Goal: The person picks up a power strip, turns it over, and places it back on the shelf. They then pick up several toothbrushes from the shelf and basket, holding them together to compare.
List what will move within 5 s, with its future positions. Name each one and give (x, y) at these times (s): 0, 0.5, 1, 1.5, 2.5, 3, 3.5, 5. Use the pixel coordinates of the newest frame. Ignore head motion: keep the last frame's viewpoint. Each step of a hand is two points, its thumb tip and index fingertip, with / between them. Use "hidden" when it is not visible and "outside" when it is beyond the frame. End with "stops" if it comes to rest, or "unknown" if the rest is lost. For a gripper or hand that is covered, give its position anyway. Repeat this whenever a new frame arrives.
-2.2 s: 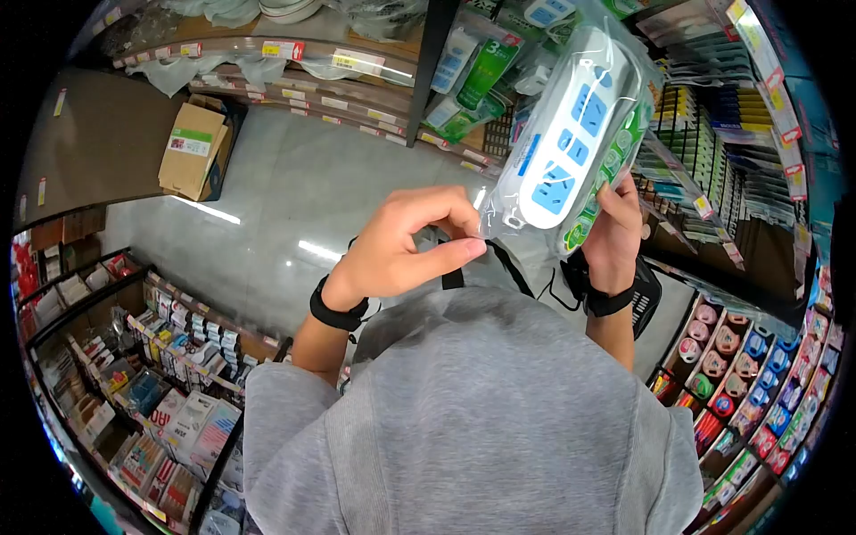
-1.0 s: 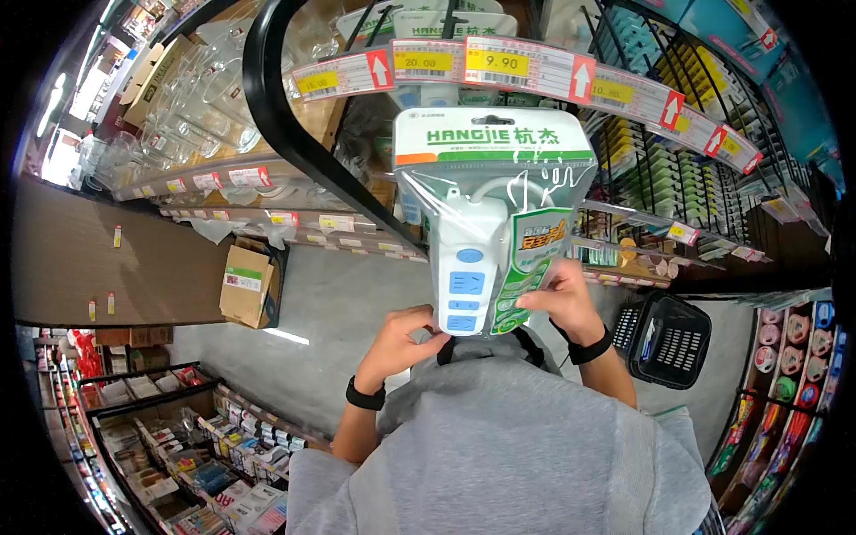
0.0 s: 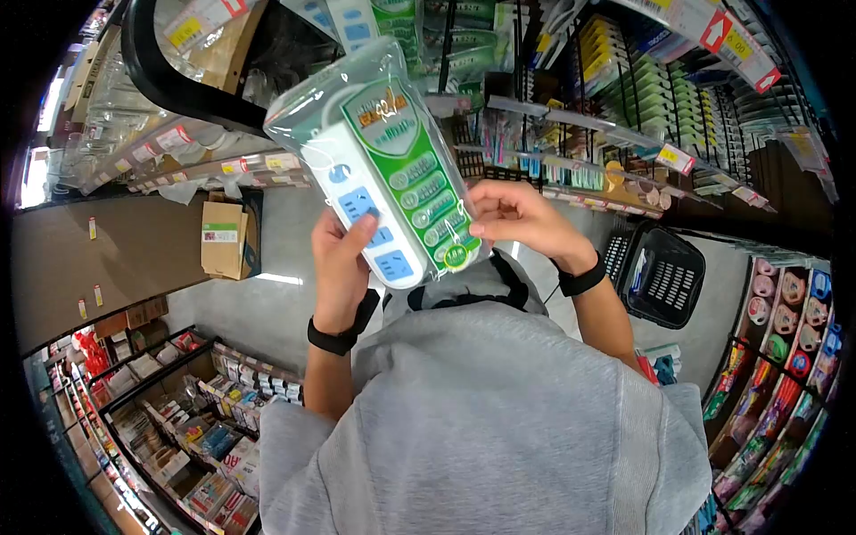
packaged white power strip: (381, 174) (389, 176) (369, 158) (385, 149) (344, 92) (321, 51) (322, 37) (314, 21)
left hand: (370, 218)/(369, 197) (358, 200)/(364, 182) (321, 189)/(324, 167) (337, 220)/(332, 185) (235, 56)/(259, 36) (198, 49)/(206, 31) (206, 29)/(205, 16) outside
right hand: (475, 228)/(459, 213) (491, 252)/(466, 209) (452, 250)/(434, 204) (441, 182)/(437, 123) (303, 32)/(301, 26) (271, 1)/outside (295, 0)/outside outside

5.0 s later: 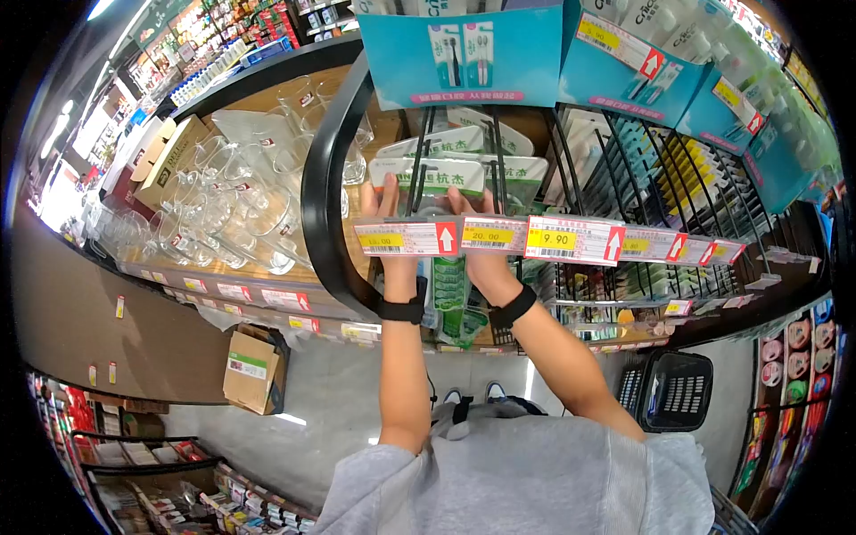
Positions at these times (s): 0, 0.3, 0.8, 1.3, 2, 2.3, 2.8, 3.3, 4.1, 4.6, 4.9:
packaged white power strip: (433, 230) (435, 235) (432, 254) stops
left hand: (395, 190)/(393, 187) (405, 213)/(381, 197) (489, 330)/(471, 290) (482, 361)/(468, 325) (492, 378)/(499, 363) (487, 387)/(496, 379) (510, 412)/(518, 396) (516, 442)/(519, 435) (590, 489)/(586, 470) (582, 515)/(585, 503) (530, 492)/(528, 482)
right hand: (458, 192)/(448, 199) (473, 218)/(476, 198) (482, 317)/(465, 295) (492, 350)/(479, 321) (506, 372)/(501, 356) (497, 401)/(495, 388) (527, 407)/(516, 391) (533, 460)/(515, 446) (593, 495)/(579, 475) (586, 479)/(565, 470) (575, 499)/(569, 500)

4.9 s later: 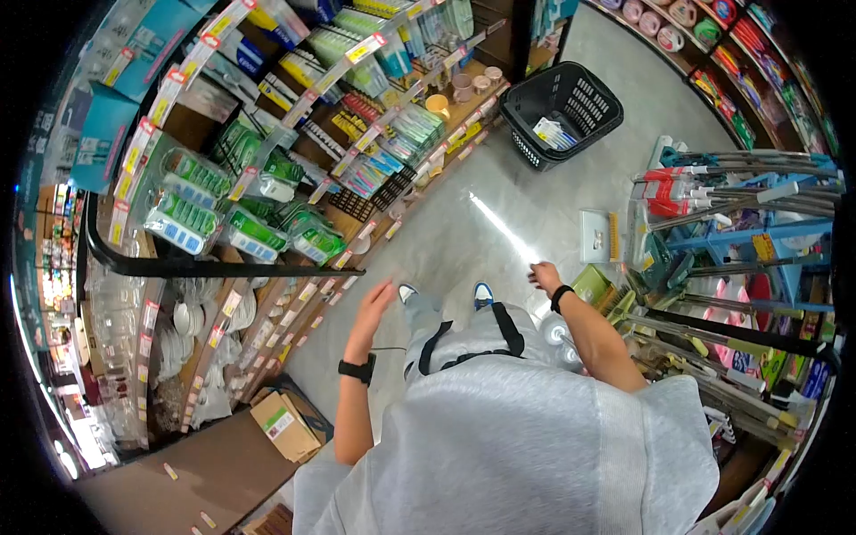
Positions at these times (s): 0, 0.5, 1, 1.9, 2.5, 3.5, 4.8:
left hand: (388, 288)/(393, 282) (393, 365)/(394, 368) (387, 353)/(388, 354) (392, 313)/(393, 310) (423, 234)/(422, 235) (454, 232)/(454, 237) (494, 211)/(493, 215)
right hand: (531, 264)/(529, 270) (547, 308)/(546, 311) (542, 302)/(541, 305) (553, 342)/(548, 344) (550, 350)/(545, 351) (723, 215)/(732, 225) (766, 194)/(764, 207)

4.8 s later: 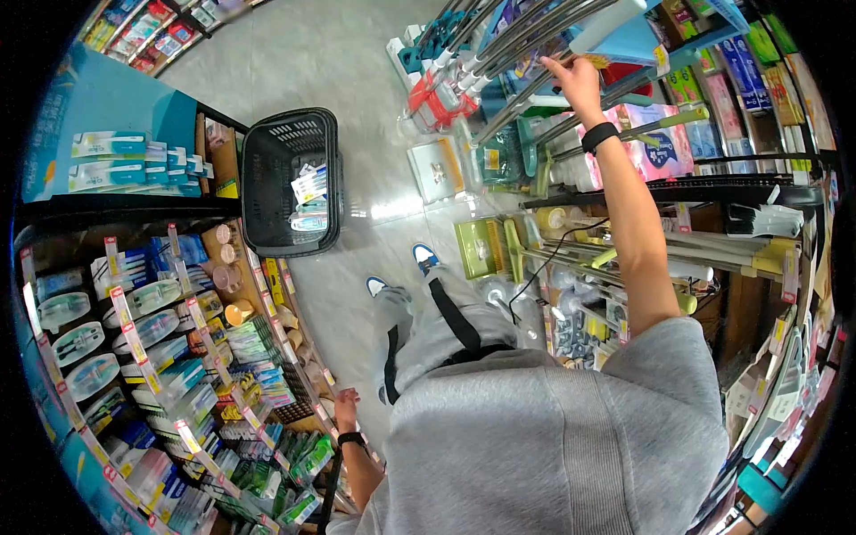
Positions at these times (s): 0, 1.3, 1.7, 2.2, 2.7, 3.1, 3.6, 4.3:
left hand: (350, 391)/(353, 388) (353, 405)/(356, 402) (353, 397)/(355, 395) (337, 371)/(339, 369) (331, 325)/(332, 327) (328, 326)/(328, 326) (349, 372)/(352, 372) (347, 363)/(343, 361)
right hand: (545, 59)/(557, 71) (541, 41)/(553, 46) (544, 49)/(545, 50) (487, 252)/(489, 250) (511, 345)/(506, 345) (500, 366)/(496, 367) (524, 342)/(533, 340) (531, 330)/(530, 334)

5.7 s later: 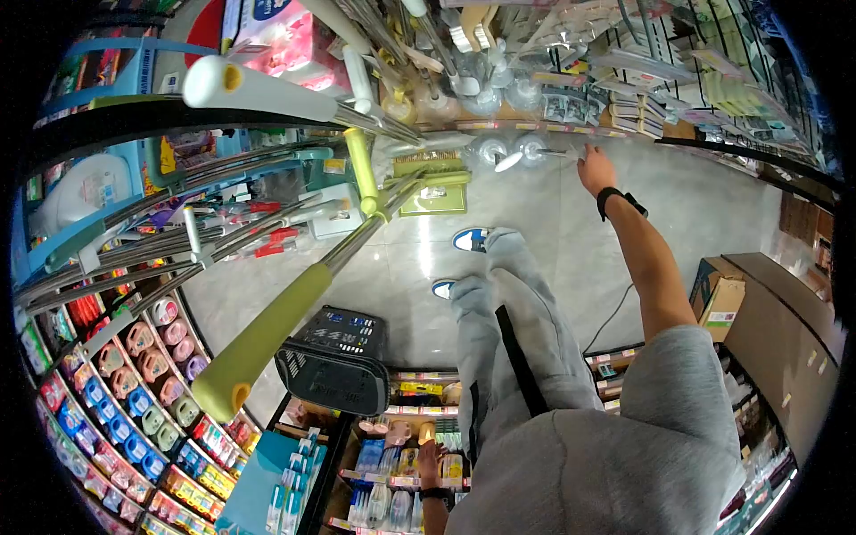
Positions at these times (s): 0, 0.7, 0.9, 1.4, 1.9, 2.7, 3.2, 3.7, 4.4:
left hand: (433, 445)/(435, 441) (445, 435)/(444, 429) (451, 428)/(442, 424) (443, 423)/(438, 421) (439, 429)/(437, 429) (437, 409)/(439, 413) (425, 385)/(419, 381) (436, 375)/(432, 365) (478, 415)/(481, 409)
right hand: (582, 164)/(590, 146) (583, 172)/(592, 151) (584, 182)/(594, 154) (579, 185)/(594, 162) (574, 181)/(591, 155) (570, 200)/(576, 177) (587, 251)/(589, 248) (550, 236)/(552, 235) (438, 300)/(442, 292)

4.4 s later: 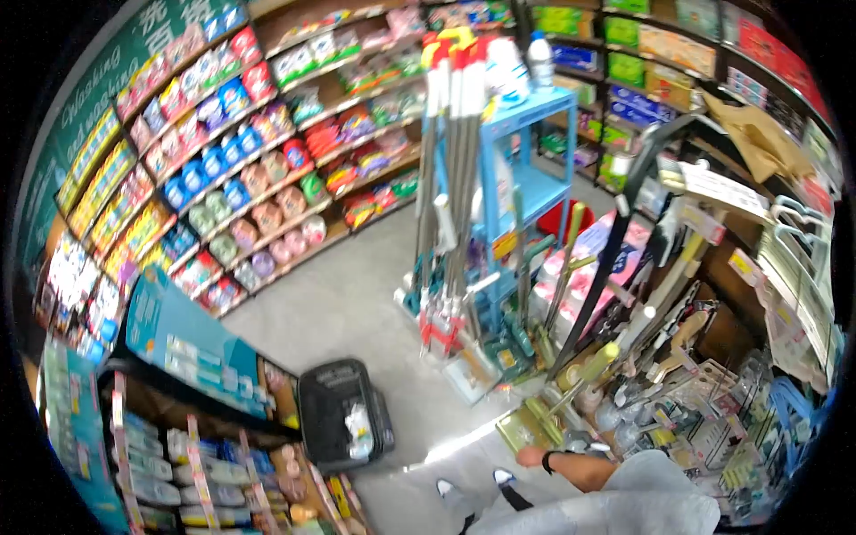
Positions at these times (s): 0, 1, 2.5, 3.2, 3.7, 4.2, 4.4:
pink-backed toothbrush pack: hidden (370, 439) (370, 439) (370, 439) (367, 440) (362, 436) (352, 436)
left hand: outside outside (330, 462)/(333, 465) (394, 489)/(398, 490) (390, 476)/(391, 475) (385, 474)/(386, 473) (373, 476)/(372, 475)
right hand: (512, 462)/(515, 462) (445, 447)/(445, 448) (359, 418)/(362, 417) (359, 443)/(360, 438) (367, 444)/(368, 438) (355, 437)/(358, 434) (343, 433)/(346, 434)

